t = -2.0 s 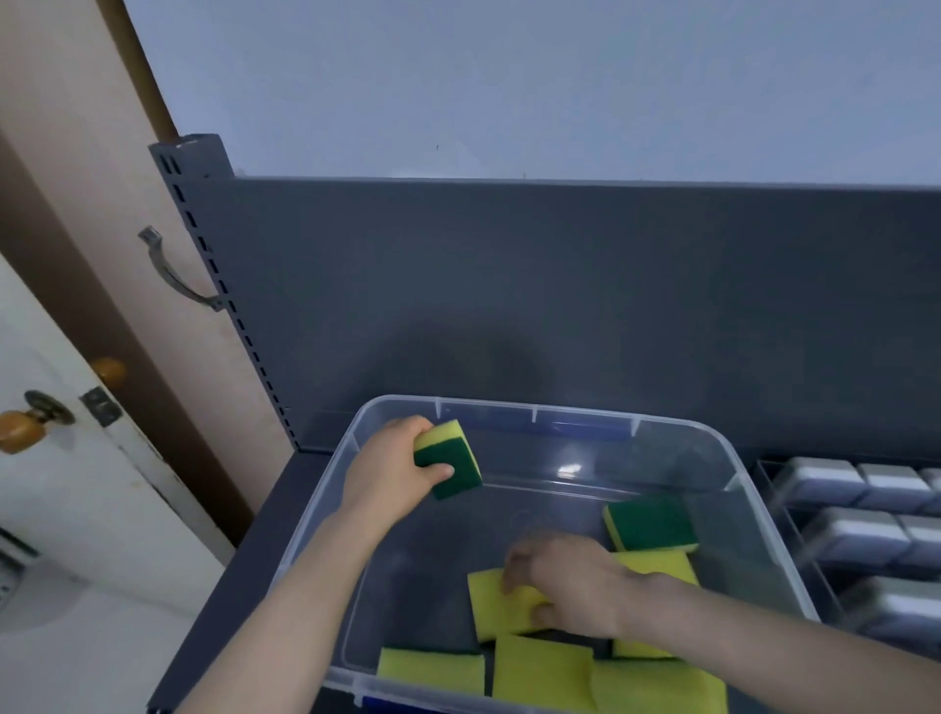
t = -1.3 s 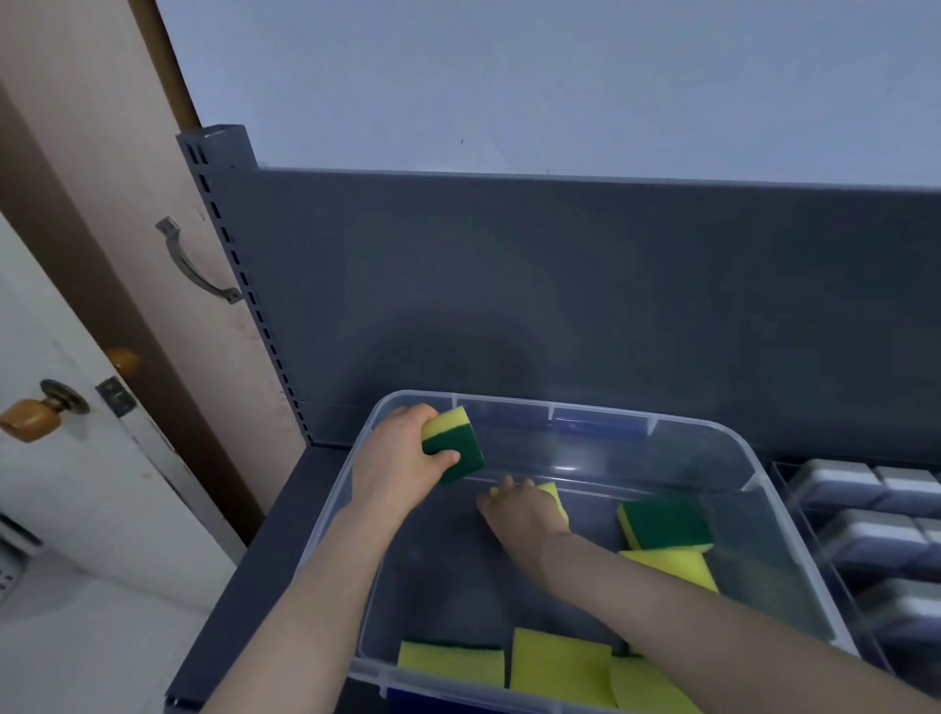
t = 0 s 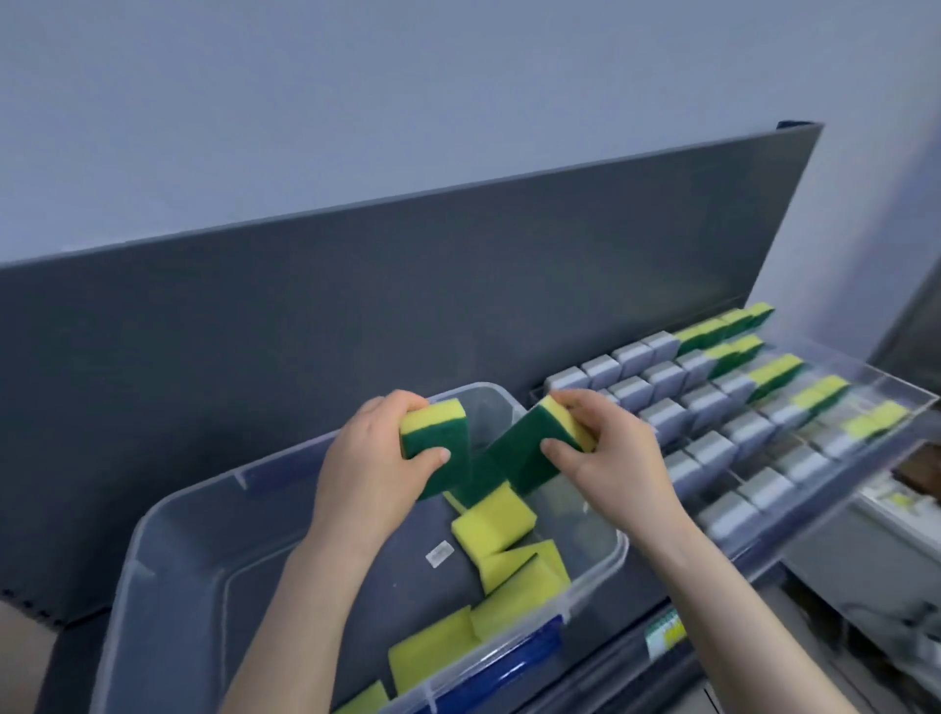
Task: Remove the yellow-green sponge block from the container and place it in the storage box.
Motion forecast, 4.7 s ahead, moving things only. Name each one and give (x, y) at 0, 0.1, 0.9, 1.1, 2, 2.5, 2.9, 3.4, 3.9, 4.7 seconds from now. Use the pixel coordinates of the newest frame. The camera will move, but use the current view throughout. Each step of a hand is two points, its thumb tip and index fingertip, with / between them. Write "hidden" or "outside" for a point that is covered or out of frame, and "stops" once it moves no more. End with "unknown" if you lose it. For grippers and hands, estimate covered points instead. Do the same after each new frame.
yellow-green sponge: (437, 446) (481, 437) outside outside (851, 301) (830, 277) (824, 281) (798, 315) (785, 327) (835, 304)
yellow-green sponge: (541, 442) (587, 440) outside outside (937, 323) (882, 299) (838, 289) (818, 303) (801, 320) (855, 298)
left hand: (441, 451)/(432, 414) (481, 440)/(476, 403) (899, 467)/(898, 413) outside (822, 311)/(822, 281) (806, 292)/(801, 270) (806, 296)/(795, 280) (784, 328)/(767, 309) (767, 342)/(758, 337) (775, 346)/(748, 327)
right hand: (549, 445)/(547, 401) (597, 442)/(595, 396) outside outside (936, 330)/(937, 296) (879, 306)/(873, 279) (836, 301)/(830, 279) (812, 305)/(784, 300) (796, 324)/(764, 319) (799, 332)/(763, 309)

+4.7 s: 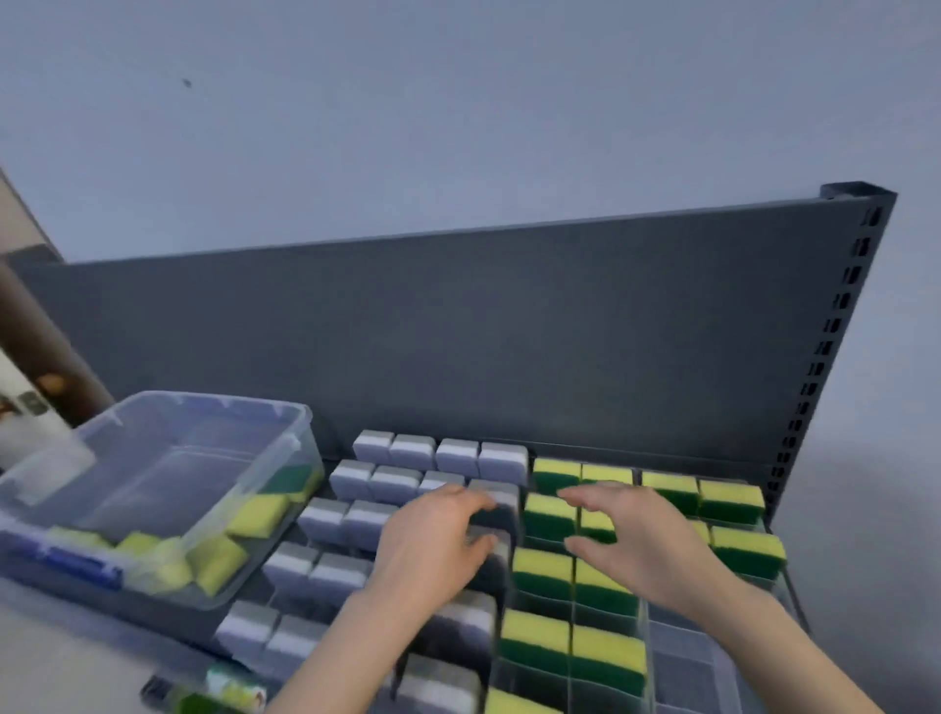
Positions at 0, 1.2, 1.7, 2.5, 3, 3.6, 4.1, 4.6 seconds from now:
yellow-green sponge: (172, 565) (172, 565) (182, 536) (154, 449) (130, 424) (135, 420) (136, 427) (137, 428)
yellow-green sponge: (81, 540) (81, 540) (81, 540) (81, 540) (81, 540) (186, 487) (191, 497) (205, 475)
left hand: (500, 523)/(504, 483) (24, 534)/(43, 503) (87, 485)/(98, 462) (140, 420)/(156, 428) (115, 421)/(117, 400) (119, 418)/(123, 397) (119, 422)/(127, 402) (122, 427)/(122, 399)
right hand: (557, 531)/(547, 473) (131, 526)/(133, 506) (139, 540)/(153, 522) (162, 459)/(141, 442) (74, 526)/(90, 519) (185, 488)/(199, 480) (189, 487)/(176, 478) (191, 474)/(207, 448)

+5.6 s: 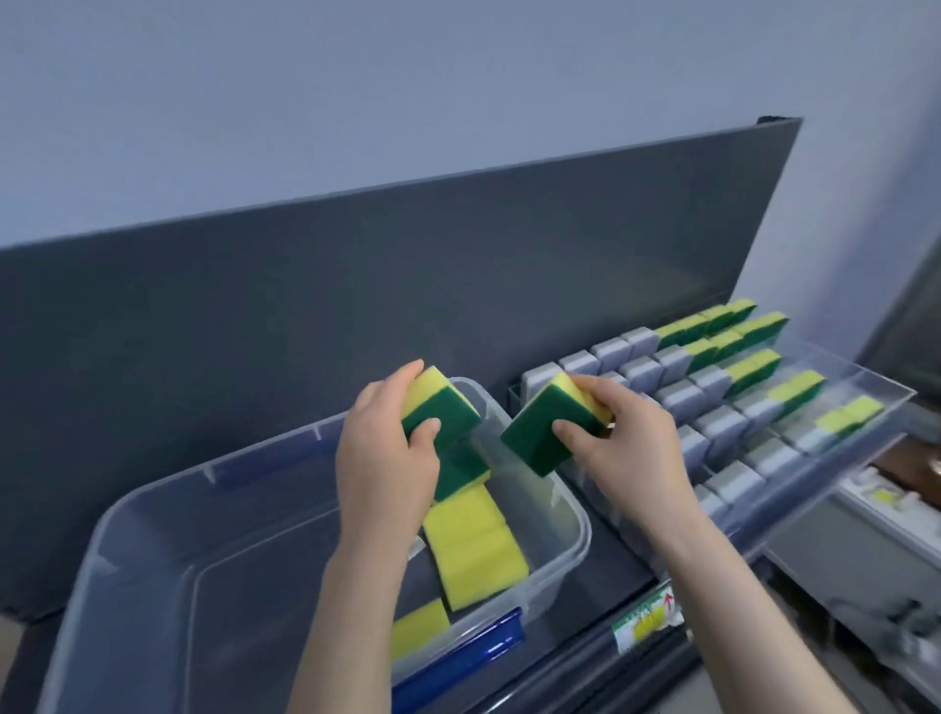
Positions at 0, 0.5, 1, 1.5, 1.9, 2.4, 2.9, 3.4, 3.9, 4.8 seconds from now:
yellow-green sponge: (440, 411) (695, 398) outside (935, 349) (861, 292) (830, 298) (817, 329) (798, 346) (802, 345) (855, 324)
yellow-green sponge: (554, 424) (803, 426) outside outside (937, 326) (859, 307) (832, 320) (818, 332) (820, 334) (880, 312)
left hand: (426, 418)/(419, 359) (673, 408)/(673, 360) (909, 420)/(916, 372) (896, 360)/(904, 328) (841, 300)/(836, 274) (819, 307)/(805, 290) (805, 337)/(790, 317) (790, 357)/(769, 343) (786, 355)/(778, 352) (781, 392)/(742, 370)
right hand: (562, 423)/(563, 377) (820, 426)/(831, 374) outside outside outside/(939, 304) (866, 316)/(862, 297) (836, 321)/(806, 307) (820, 335)/(794, 333) (818, 342)/(792, 340) (800, 348)/(767, 330)

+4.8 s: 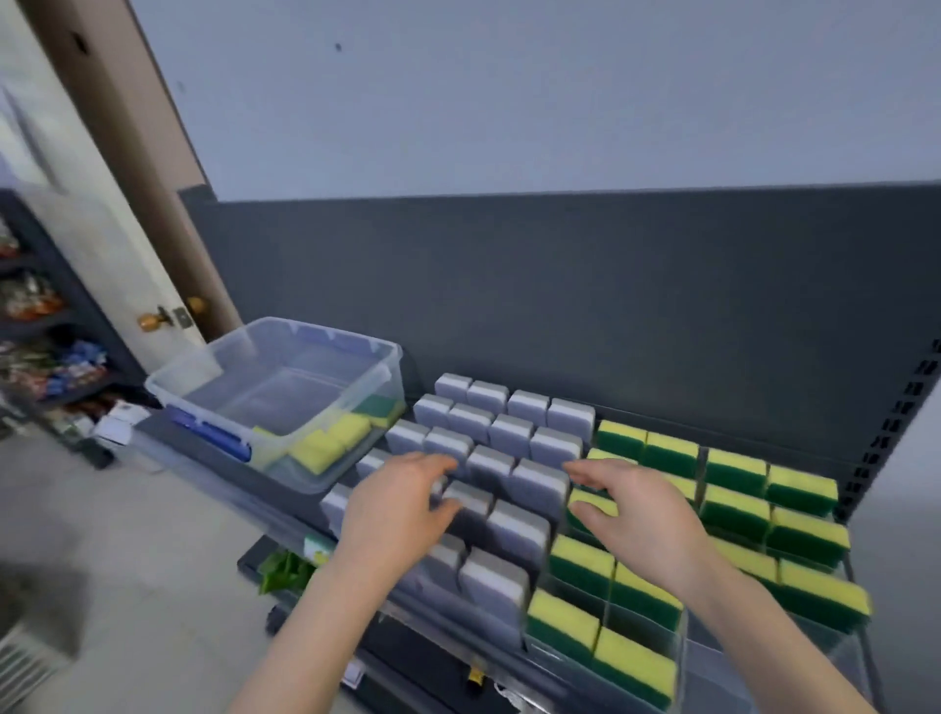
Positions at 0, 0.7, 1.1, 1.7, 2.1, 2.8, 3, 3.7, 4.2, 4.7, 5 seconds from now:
yellow-green sponge: (316, 450) (316, 450) (316, 450) (316, 450) (316, 450) (310, 424) (292, 395) (290, 367) (286, 366) (277, 359) (278, 353)
yellow-green sponge: (348, 428) (348, 428) (348, 428) (348, 428) (348, 428) (348, 428) (352, 427) (363, 421) (335, 387) (297, 378) (302, 386)
left hand: (461, 490)/(461, 448) (194, 472)/(205, 441) (186, 421)/(200, 396) (241, 366)/(251, 347) (270, 374)/(282, 360) (295, 378)/(307, 375) (286, 368)/(306, 365) (292, 358)/(298, 348) (288, 361)/(292, 352) (275, 359)/(285, 344) (273, 356)/(285, 332)
right hand: (571, 495)/(557, 449) (295, 460)/(296, 429) (262, 420)/(263, 399) (280, 395)/(289, 383) (292, 411)/(303, 401) (311, 433)/(320, 425) (287, 401)/(295, 389) (334, 418)/(345, 404) (324, 384)/(338, 368) (281, 371)/(296, 352) (278, 379)/(295, 360)

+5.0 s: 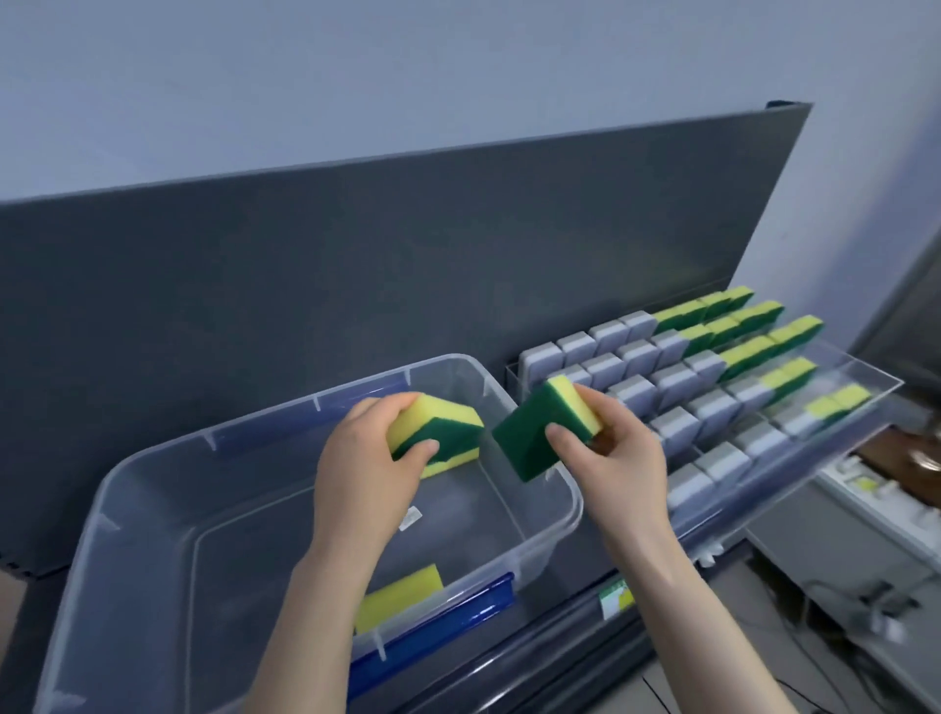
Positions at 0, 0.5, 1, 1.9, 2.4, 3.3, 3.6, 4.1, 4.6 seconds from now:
yellow-green sponge: (437, 428) (645, 410) (877, 394) (828, 300) (818, 307) (833, 340) (828, 349) (806, 370) (806, 368)
yellow-green sponge: (547, 427) (789, 422) outside (924, 309) (884, 304) (858, 329) (856, 335) (830, 355) (831, 355)
left hand: (427, 440)/(418, 394) (647, 419)/(631, 373) (897, 399)/(870, 352) (844, 296)/(824, 263) (842, 297)/(819, 274) (861, 334)/(854, 318) (857, 341)/(844, 326) (829, 356)/(811, 341) (830, 352)/(814, 334)
right hand: (553, 430)/(561, 390) (814, 424)/(837, 379) outside outside (899, 295)/(901, 273) (870, 329)/(863, 307) (868, 332)/(842, 313) (846, 349)/(820, 344) (844, 350)/(820, 343)

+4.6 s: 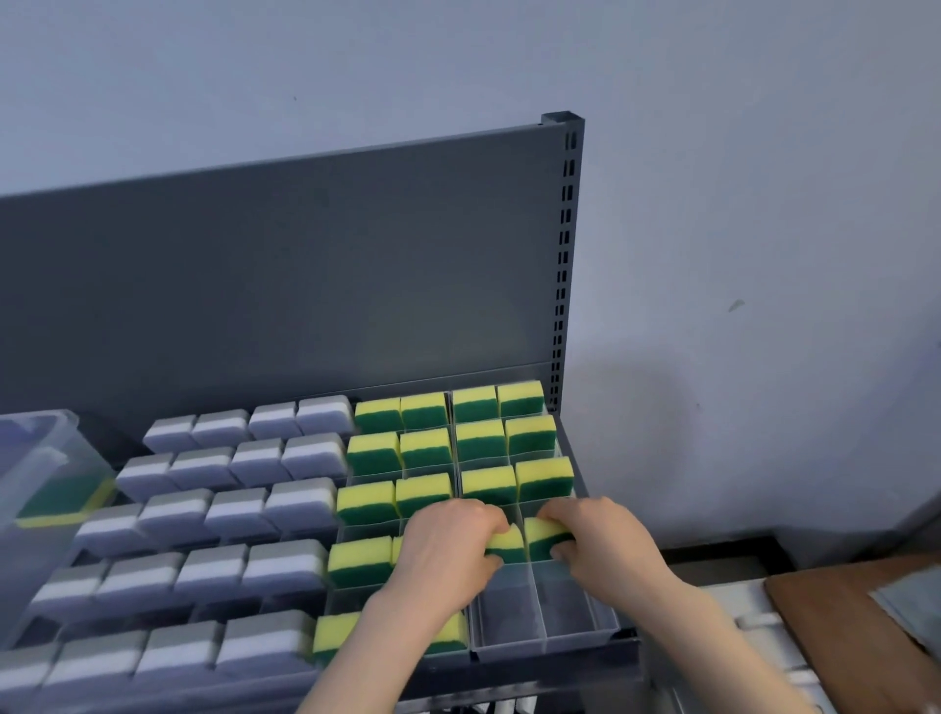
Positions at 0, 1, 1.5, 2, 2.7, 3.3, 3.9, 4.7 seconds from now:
yellow-green sponge: (66, 501) (66, 501) (66, 501) (66, 501) (66, 501) (65, 503) (16, 515) outside
left hand: (510, 536)/(518, 496) (271, 588)/(267, 536) outside outside outside outside outside outside
right hand: (552, 538)/(531, 512) (361, 563)/(346, 498) outside outside outside outside/(3, 496) outside outside

